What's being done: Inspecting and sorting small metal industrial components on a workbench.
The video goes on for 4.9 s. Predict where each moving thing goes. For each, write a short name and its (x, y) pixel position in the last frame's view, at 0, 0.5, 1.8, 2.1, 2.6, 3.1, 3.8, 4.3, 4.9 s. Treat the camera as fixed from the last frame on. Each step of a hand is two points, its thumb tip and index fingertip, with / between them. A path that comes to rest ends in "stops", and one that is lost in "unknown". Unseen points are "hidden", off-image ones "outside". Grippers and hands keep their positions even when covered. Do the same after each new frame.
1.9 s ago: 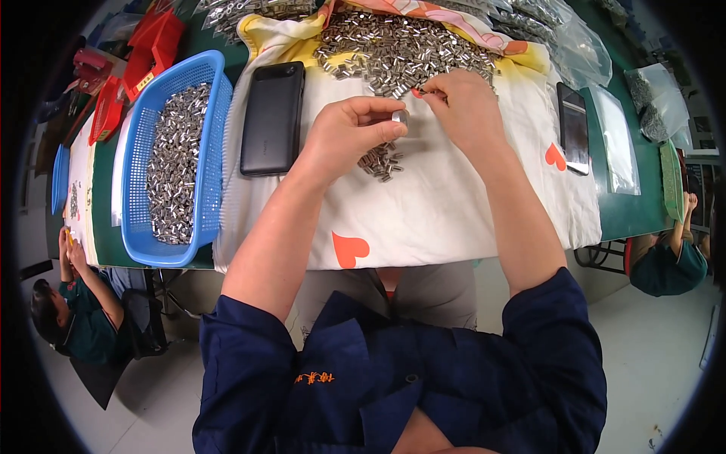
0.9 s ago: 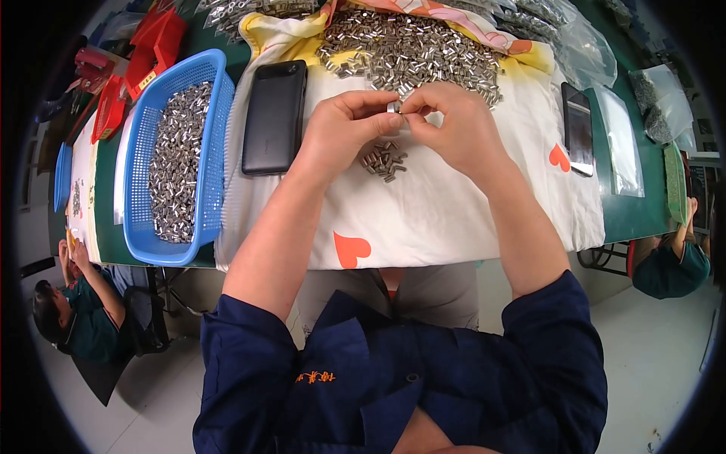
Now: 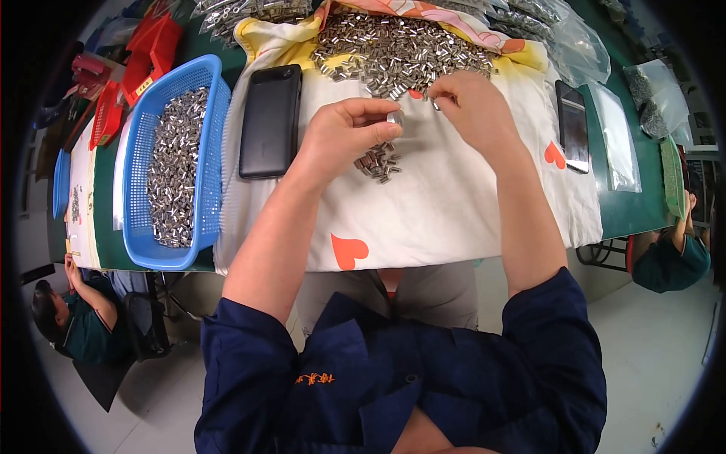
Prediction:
round metal ring gauge: (395, 118) (394, 118) (387, 112) (388, 112) (392, 121) (383, 109) (362, 93) (379, 94) (361, 88)
left hand: (394, 126)/(394, 108) (396, 126)/(395, 108) (388, 116)/(387, 97) (389, 120)/(387, 100) (392, 130)/(392, 111) (368, 104)/(385, 92) (339, 83)/(362, 79) (369, 94)/(361, 94) (366, 88)/(360, 75)
right hand: (440, 96)/(439, 90) (433, 95)/(426, 91) (413, 112)/(405, 103) (406, 115)/(403, 110) (412, 123)/(412, 118) (414, 101)/(409, 96) (402, 107)/(397, 97) (390, 111)/(403, 98) (403, 120)/(405, 112)

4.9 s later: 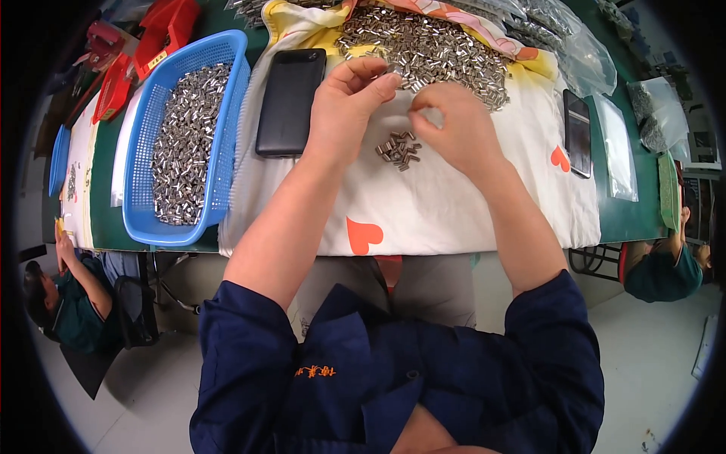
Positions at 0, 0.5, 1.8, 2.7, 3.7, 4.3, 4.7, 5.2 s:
round metal ring gauge: (391, 77) (441, 117) (468, 154) (468, 154) (468, 154) (468, 154) (470, 144) (445, 131)
handful of small metal tubes: (398, 150) (394, 181) (394, 255) (170, 130) hidden hidden hidden hidden
left hand: (393, 80)/(387, 66) (440, 125)/(439, 108) (401, 205)/(426, 203) (163, 90)/(180, 97) (191, 179)/(188, 157) (426, 182)/(431, 150) (469, 152)/(473, 136) (450, 142)/(449, 133)
right hand: (424, 113)/(427, 106) (392, 180)/(378, 160) (408, 248)/(397, 226) (460, 297)/(452, 286) (462, 286)/(455, 278) outside (607, 270)/(613, 241) (455, 98)/(458, 73)

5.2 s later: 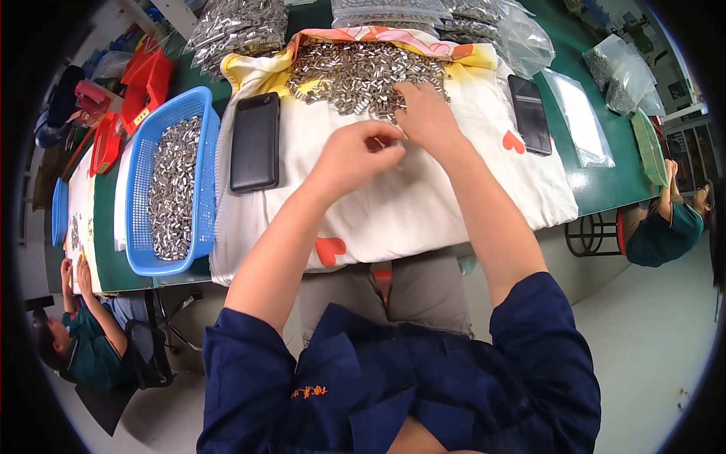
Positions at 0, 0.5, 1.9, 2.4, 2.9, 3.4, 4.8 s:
round metal ring gauge: (391, 143) (364, 129) (370, 136) (366, 129) stops
left hand: (397, 152)/(397, 145) (356, 129)/(364, 116) (362, 140)/(369, 122) (360, 134)/(364, 119) (362, 137)/(366, 119) (362, 138)/(363, 121) (358, 132)/(365, 121)
right hand: (402, 111)/(401, 87) (403, 90)/(399, 82) (385, 126)/(382, 121) (390, 126)/(390, 124) (381, 132)/(381, 126) (379, 133)/(378, 128) (367, 131)/(377, 132)

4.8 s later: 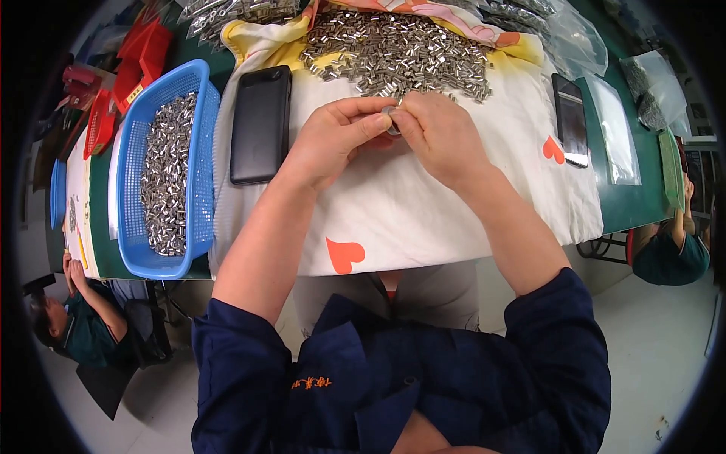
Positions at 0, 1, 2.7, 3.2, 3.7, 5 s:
round metal ring gauge: (391, 120) (394, 112) (388, 94) (383, 90) (385, 106) (388, 111)
small metal tube: hidden hidden hidden (404, 95) (390, 107) (394, 110)
left hand: (386, 118)/(393, 104) (398, 126)/(398, 99) (388, 102)/(387, 78) (379, 98)/(380, 77) (387, 115)/(389, 93) (384, 117)/(387, 95)
right hand: (396, 118)/(408, 119) (401, 104)/(409, 123) (424, 152)/(418, 141) (414, 105)/(409, 98) (404, 111)/(404, 104) (407, 112)/(403, 106)

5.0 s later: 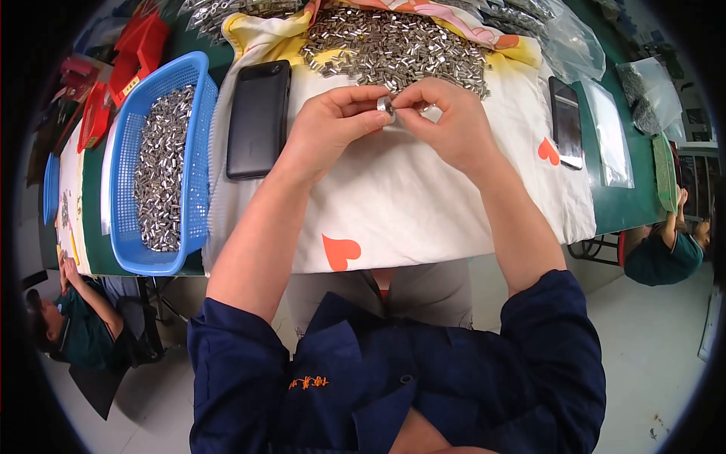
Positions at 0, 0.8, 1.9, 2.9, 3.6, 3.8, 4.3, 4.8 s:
small metal tube: (392, 108) (374, 169) stops
left hand: (382, 115)/(385, 94) (391, 131)/(396, 113) (384, 116)/(384, 97) (391, 125)/(394, 107) (386, 121)/(386, 102) (386, 121)/(388, 103) (392, 125)/(394, 108) (390, 124)/(393, 107)
right hand: (405, 111)/(401, 104) (407, 106)/(399, 101) (401, 113)/(400, 109) (416, 105)/(418, 103) (403, 115)/(404, 107) (406, 116)/(403, 106) (423, 109)/(424, 109) (422, 110)/(418, 108)

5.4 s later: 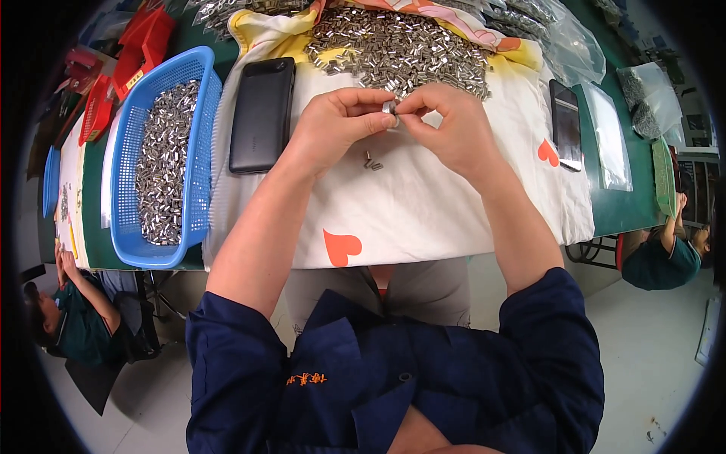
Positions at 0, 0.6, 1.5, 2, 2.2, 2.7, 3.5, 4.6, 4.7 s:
left hand: (388, 116)/(389, 98) (396, 133)/(399, 114) (389, 117)/(388, 100) (393, 125)/(393, 107) (392, 127)/(395, 108) (391, 118)/(392, 100) stops
right hand: (408, 115)/(406, 109) (422, 102)/(420, 96) (405, 115)/(406, 111) (413, 111)/(409, 102) (428, 91)/(427, 85) (417, 102)/(415, 101) (410, 116)/(408, 109) stops

